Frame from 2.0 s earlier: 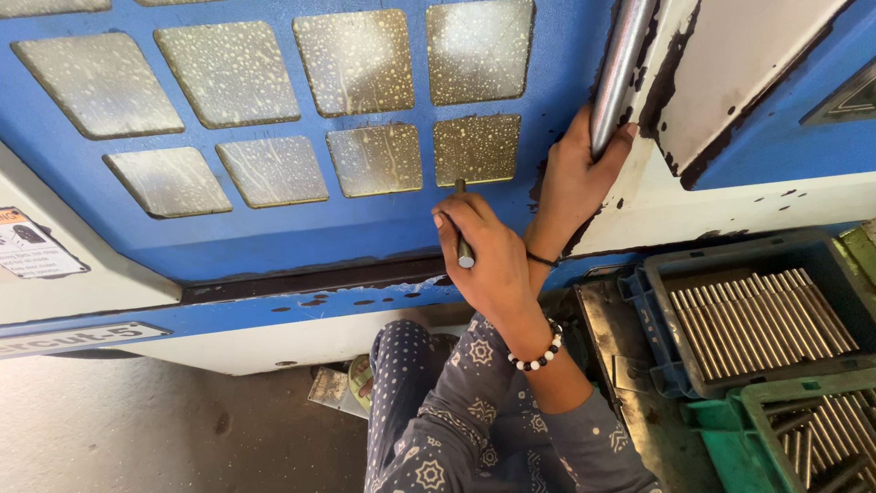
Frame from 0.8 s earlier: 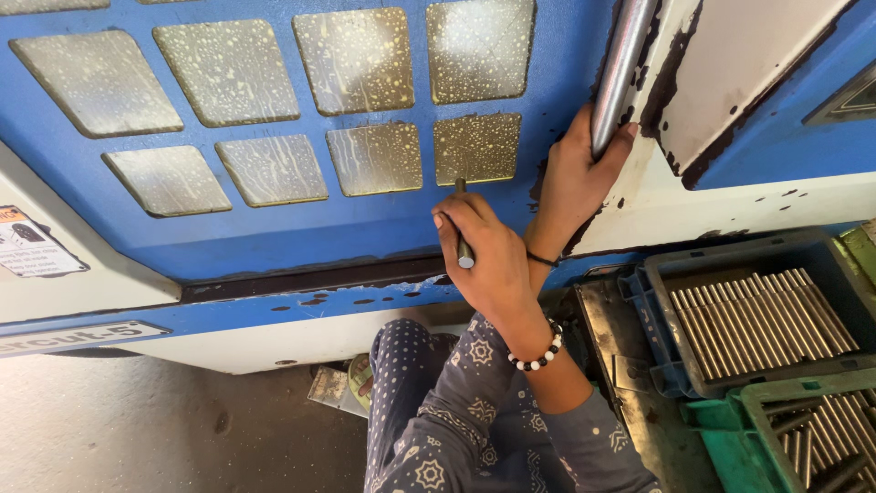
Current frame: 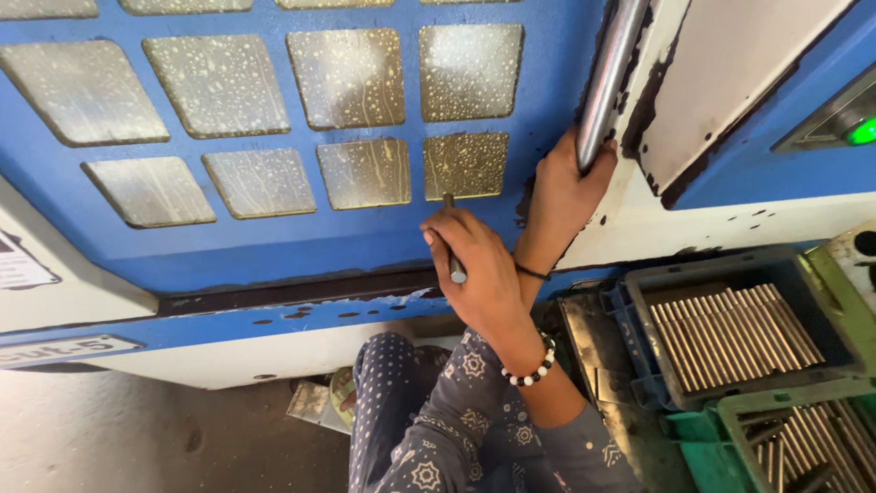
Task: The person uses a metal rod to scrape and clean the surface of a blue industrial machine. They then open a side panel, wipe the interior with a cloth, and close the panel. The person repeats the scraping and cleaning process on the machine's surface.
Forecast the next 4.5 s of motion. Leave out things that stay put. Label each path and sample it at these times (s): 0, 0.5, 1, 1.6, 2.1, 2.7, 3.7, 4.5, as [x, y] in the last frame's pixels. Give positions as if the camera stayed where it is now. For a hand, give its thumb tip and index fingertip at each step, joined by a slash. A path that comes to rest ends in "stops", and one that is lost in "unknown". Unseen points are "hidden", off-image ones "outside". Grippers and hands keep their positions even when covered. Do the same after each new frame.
blue sliding machine door with windows and steel handle: [308, 140] [268, 124] [214, 73] [168, 63] [54, 121] [62, 144] [48, 140] [30, 116]
plain steel rod: [453, 241] [407, 227] [381, 237] [546, 230] [406, 199] [277, 125] [281, 152] [243, 96]
machined steel rod with shiny end: hidden hidden hidden hidden hidden [262, 101] [281, 107] [248, 131]
left hand: [612, 144]/[600, 140] [584, 141]/[571, 141] [506, 135]/[495, 154] [470, 141]/[452, 159] [198, 151]/[193, 184] [99, 159]/[93, 194] [102, 169]/[99, 202] [105, 170]/[107, 200]
right hand: [428, 233]/[428, 224] [390, 231]/[393, 220] [436, 267]/[396, 259] [581, 162]/[552, 177] [443, 142]/[437, 143] [274, 89]/[271, 94] [261, 84]/[274, 129] [215, 134]/[286, 95]

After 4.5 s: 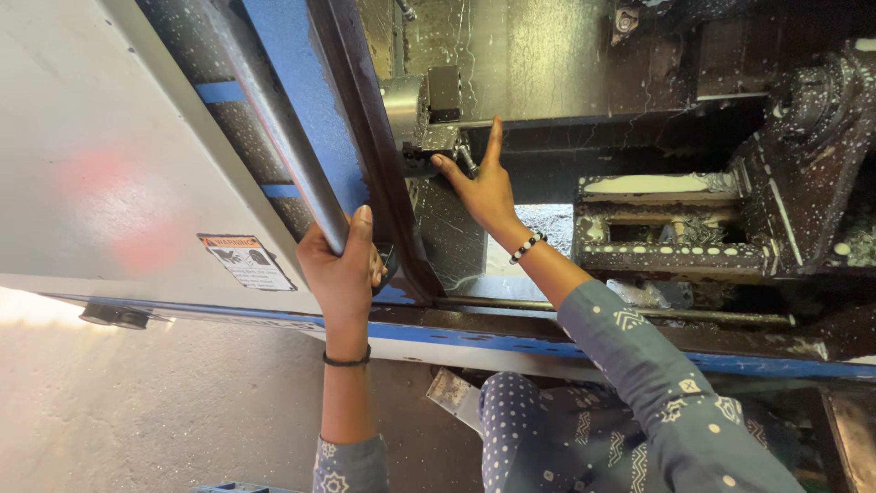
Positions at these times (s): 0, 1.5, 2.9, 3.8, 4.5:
blue sliding machine door with windows and steel handle: [294, 137] [293, 148] [315, 185] [317, 151] [401, 194]
plain steel rod: [476, 125] [474, 126] [472, 123] [510, 148] hidden
machined steel rod with shiny end: [467, 157] [472, 154] [477, 155] [616, 253] outside
left hand: [365, 209]/[362, 238] [358, 207]/[359, 227] [356, 206]/[356, 230] [357, 190]/[320, 195] [458, 191]/[450, 187]
right hand: [437, 159]/[506, 117] [436, 164]/[502, 114] [437, 174]/[498, 112] [583, 260]/[591, 214] outside

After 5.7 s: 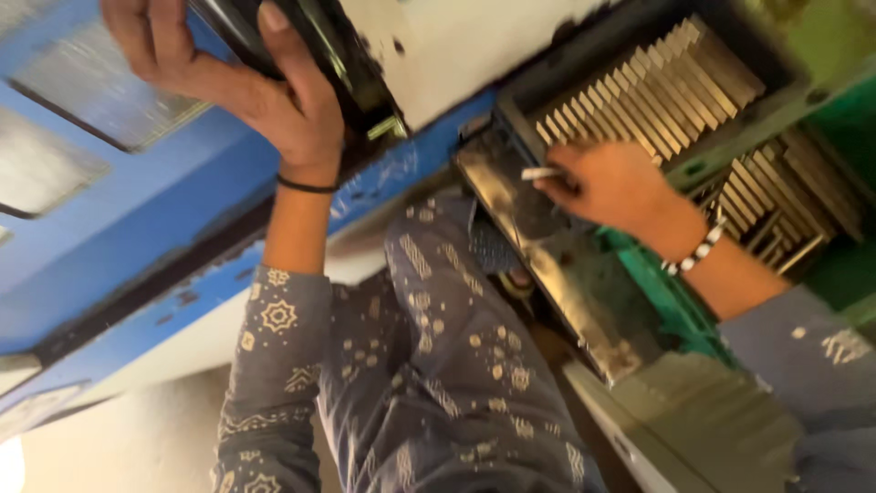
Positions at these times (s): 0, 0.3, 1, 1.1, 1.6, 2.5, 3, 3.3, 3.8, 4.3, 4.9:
blue sliding machine door with windows and steel handle: [123, 164] [249, 97] stops
machined steel rod with shiny end: [550, 174] [559, 155] [556, 152] [558, 150] [562, 170] [574, 201] [566, 209] [646, 169] [662, 66] [599, 108] [568, 165]
small flat metal gauge: hidden [517, 224] [522, 222] [524, 221] [508, 188] [553, 206] [551, 208] [516, 197] [523, 232] [530, 219] [527, 225]
left hand: [279, 17]/outside [484, 210]/[488, 179] [519, 240]/[512, 208] [521, 236]/[515, 212] [492, 157]/[511, 161] [543, 163]/[555, 173] [544, 167]/[559, 174] [507, 169]/[518, 174] [533, 237]/[523, 210] [531, 231]/[531, 203] [525, 238]/[517, 214]
right hand: [541, 186]/[557, 168] [550, 171]/[566, 156] [550, 162]/[567, 148] [552, 160]/[566, 145] [555, 179]/[550, 161] [570, 217]/[551, 206] [568, 230]/[559, 214] [601, 175]/[604, 186] [644, 92]/[654, 64] [588, 139]/[599, 96] [578, 180]/[566, 167]

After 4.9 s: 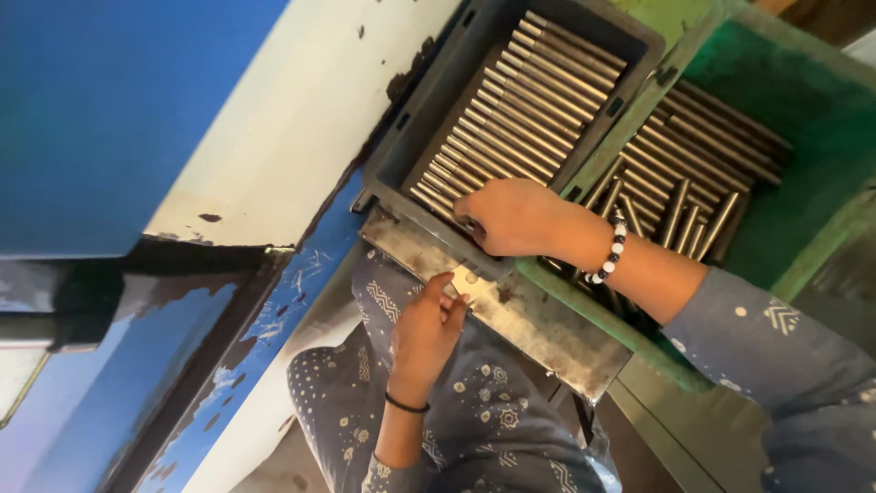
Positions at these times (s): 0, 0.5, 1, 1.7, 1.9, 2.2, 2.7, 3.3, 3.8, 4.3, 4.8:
machined steel rod with shiny end: [468, 225] [483, 204] hidden hidden hidden hidden hidden hidden hidden hidden hidden
plain steel rod: hidden hidden hidden hidden hidden hidden hidden hidden [636, 155] [637, 172] [686, 169]
left hand: [466, 302]/[451, 278] [180, 310]/[117, 307] outside [35, 263]/outside [46, 264]/outside [44, 265]/outside [17, 267]/outside [38, 238]/[7, 246] [45, 236]/outside [81, 246]/outside [53, 227]/[51, 212]
right hand: [484, 235]/[469, 225] [479, 172]/[466, 174] [503, 74]/[499, 45] [516, 45]/[526, 1] [641, 15]/outside [654, 139]/[690, 103] [654, 153]/[671, 119] [656, 148]/[664, 127] [670, 82]/[662, 79] [627, 162]/[618, 149] [650, 146]/[657, 157]

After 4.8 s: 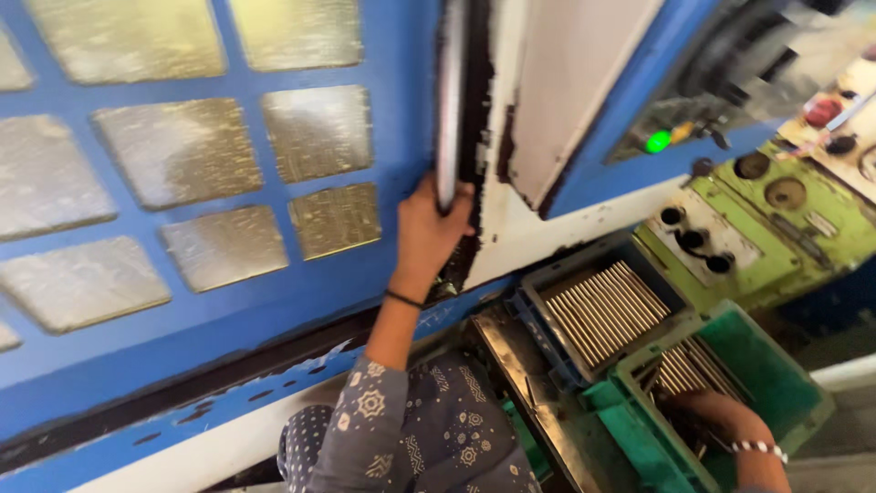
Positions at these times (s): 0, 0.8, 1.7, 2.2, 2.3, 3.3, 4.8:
blue sliding machine door with windows and steel handle: [205, 185] [205, 185] [120, 174] [160, 154] [211, 183] stops
plain steel rod: [677, 422] [482, 307] [292, 216] [299, 200] [298, 202] [303, 222] [303, 224]
left hand: [468, 189]/[458, 182] [477, 201]/[455, 192] [457, 204]/[438, 191] [454, 208]/[437, 188] stops
right hand: [662, 393]/[659, 405] [507, 248]/[464, 270] [245, 211]/[237, 188] [259, 178]/[254, 171] [257, 183]/[258, 174] [266, 206]/[260, 188] [262, 207]/[260, 188]

